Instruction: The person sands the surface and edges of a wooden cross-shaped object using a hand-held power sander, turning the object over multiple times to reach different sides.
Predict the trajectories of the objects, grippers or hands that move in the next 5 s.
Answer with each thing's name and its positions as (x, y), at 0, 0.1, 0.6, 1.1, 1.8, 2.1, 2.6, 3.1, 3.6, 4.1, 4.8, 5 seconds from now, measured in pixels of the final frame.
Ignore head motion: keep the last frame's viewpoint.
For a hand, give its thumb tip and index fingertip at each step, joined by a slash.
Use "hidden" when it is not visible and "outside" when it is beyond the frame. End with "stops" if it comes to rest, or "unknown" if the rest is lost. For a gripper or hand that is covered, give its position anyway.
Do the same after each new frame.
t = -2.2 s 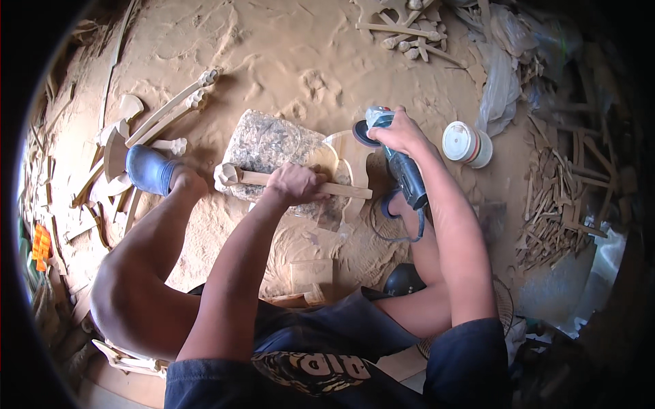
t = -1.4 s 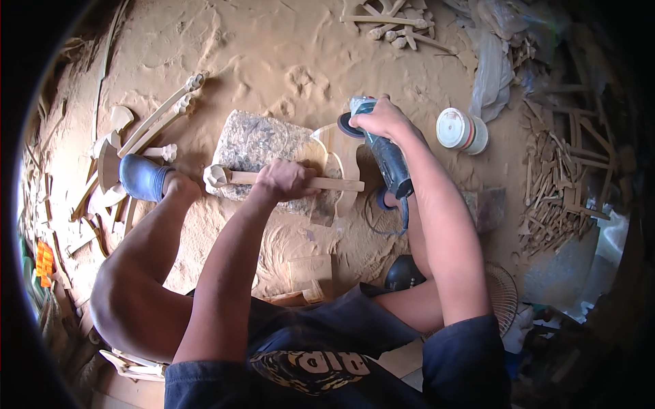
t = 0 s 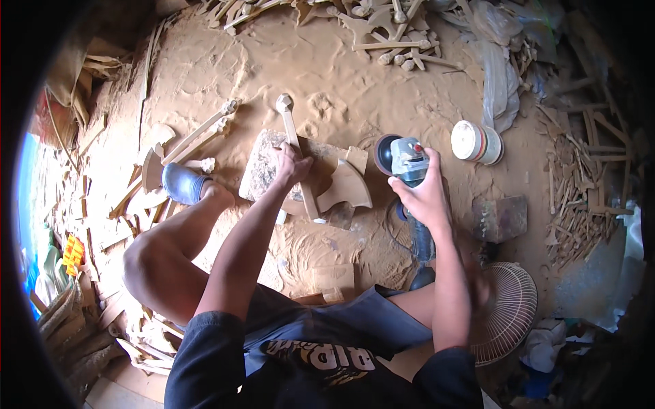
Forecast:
wooden axe-shaped cross piece: (307, 192) (290, 193) (261, 205) (266, 188) (269, 192) (268, 192) (272, 200) stops
teal hand-held power sander: (412, 186) (401, 186) (337, 192) (312, 207) (309, 208) (313, 204) (345, 193) (312, 215) (303, 215) (300, 214) (308, 195) (310, 190)
left hand: (307, 160)/(291, 151) (303, 152)/(288, 146) (271, 148)/(271, 155) (277, 146)/(275, 157) (278, 146)/(275, 156) (279, 148)/(277, 155) (272, 145)/(274, 149) (260, 136)/(266, 151) stops
right hand: (394, 179)/(424, 149) (381, 184)/(410, 148) (330, 201)/(337, 157) (306, 217)/(307, 175) (302, 217)/(308, 175) (307, 210)/(309, 175) (333, 200)/(348, 156) (299, 219)/(308, 177) (290, 221)/(299, 178) (293, 220)/(299, 181) (304, 204)/(293, 167) (309, 201)/(295, 161)

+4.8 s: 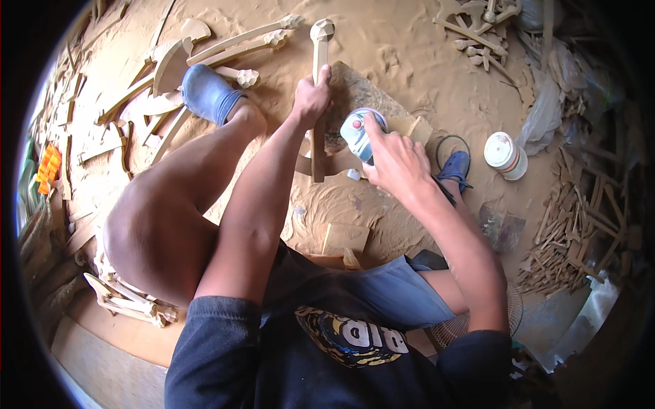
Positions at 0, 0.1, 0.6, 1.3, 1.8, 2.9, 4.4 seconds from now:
wooden axe-shaped cross piece: (318, 140) (317, 140) (326, 133) (351, 154) (353, 160) (352, 161) (354, 155)
teal hand-held power sander: (381, 155) (384, 151) (477, 196) (442, 218) (428, 221) (431, 217) (426, 218)
left hand: (329, 66)/(330, 87) (328, 66)/(329, 87) (330, 70)/(333, 81) (358, 94)/(352, 101) (359, 94)/(353, 106) stops
right hand: (371, 163)/(374, 119) (377, 162)/(378, 113) (463, 186)/(495, 172) (434, 209)/(463, 203) (419, 210)/(451, 202) (424, 205)/(452, 201) (414, 216)/(446, 196)

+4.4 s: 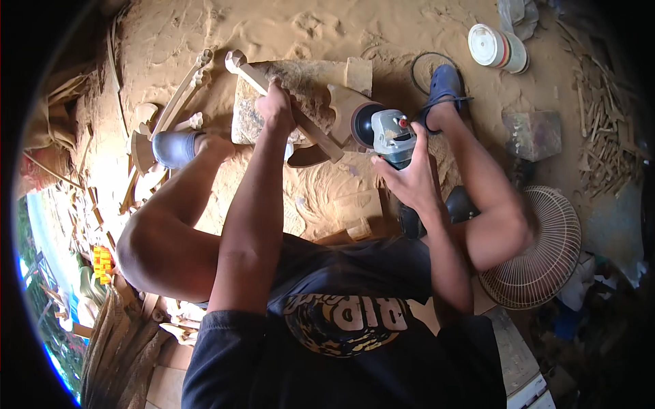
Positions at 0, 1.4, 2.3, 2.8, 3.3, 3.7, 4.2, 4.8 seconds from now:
wooden axe-shaped cross piece: (309, 130) (315, 130) (307, 128) (340, 116) (326, 133) (328, 134) (325, 125) (324, 124)
teal hand-held power sander: (398, 157) (394, 150) (433, 140) (454, 140) (456, 140) (418, 121) (357, 106) (347, 102)
left hand: (279, 77)/(282, 88) (280, 77)/(284, 89) (249, 124)/(265, 122) (305, 146)/(295, 129) (327, 136)/(306, 130) (313, 127)/(300, 109) (307, 115)/(295, 101) (308, 114)/(296, 100)
right hand: (378, 161)/(415, 122) (374, 151)/(412, 117) (420, 133)/(465, 121) (439, 129)/(481, 120) (436, 129)/(477, 115) (397, 120)/(441, 87) (342, 113)/(369, 66) (331, 109)/(357, 66)

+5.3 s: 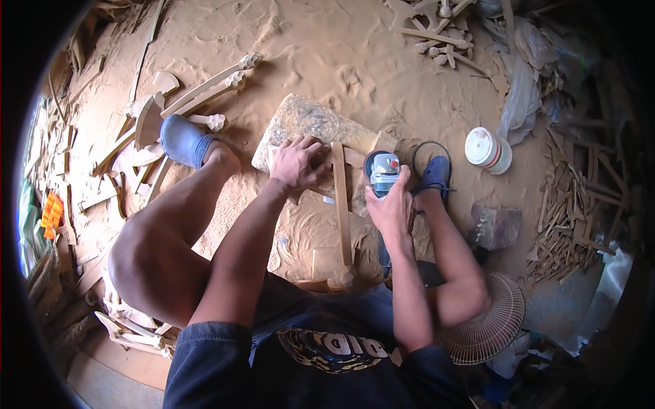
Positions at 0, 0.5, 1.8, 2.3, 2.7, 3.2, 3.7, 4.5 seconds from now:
wooden axe-shaped cross piece: (340, 182) (341, 182) (349, 185) (343, 188) (345, 192) (344, 193) (342, 185) (342, 201)
teal hand-held power sander: (385, 189) (370, 176) (439, 211) (402, 190) (393, 188) (408, 204) (425, 216) (383, 211)
left hand: (326, 167)/(325, 150) (327, 167)/(324, 149) (340, 173)/(339, 149) (331, 174)/(329, 158) (332, 170)/(331, 159) (332, 172)/(331, 157) (331, 166)/(327, 160) (327, 182)/(320, 171)
right hand: (369, 189)/(405, 166) (356, 177)/(391, 148) (424, 205)/(461, 195) (389, 187)/(423, 163) (377, 181)/(406, 159) (392, 193)/(420, 176) (409, 212)/(444, 193) (373, 216)/(403, 183)

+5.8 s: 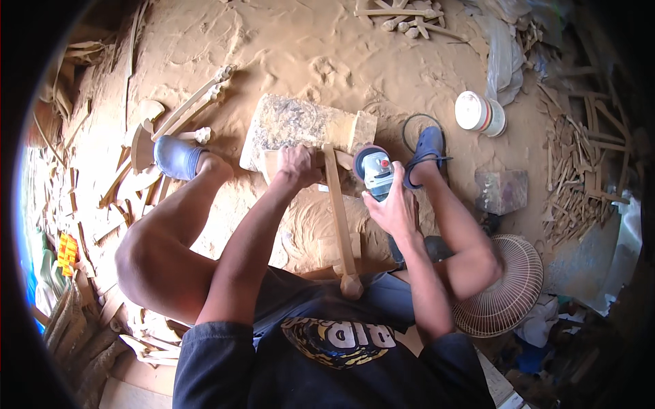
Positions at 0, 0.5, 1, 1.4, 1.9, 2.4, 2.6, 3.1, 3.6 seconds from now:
wooden axe-shaped cross piece: (334, 186) (330, 184) (332, 182) (330, 179) (311, 95) (318, 137) (322, 150) stops
teal hand-held power sander: (381, 188) (394, 189) (399, 184) (396, 186) (453, 169) (443, 173) (427, 172) (367, 190) (363, 192)
left hand: (320, 169)/(310, 160) (318, 166)/(310, 162) (318, 159)/(310, 163) (320, 165)/(308, 163) (284, 80)/(277, 72) (316, 175)/(318, 159) (312, 177)/(305, 159) (308, 172)/(296, 149) (308, 172)/(296, 150)
right hand: (370, 193)/(399, 160) (380, 192)/(411, 166) (383, 182)/(410, 154) (381, 185)/(411, 157) (443, 163)/(475, 152) (431, 169)/(463, 151) (412, 175)/(448, 152) (357, 200)/(380, 161) (353, 200)/(375, 161)

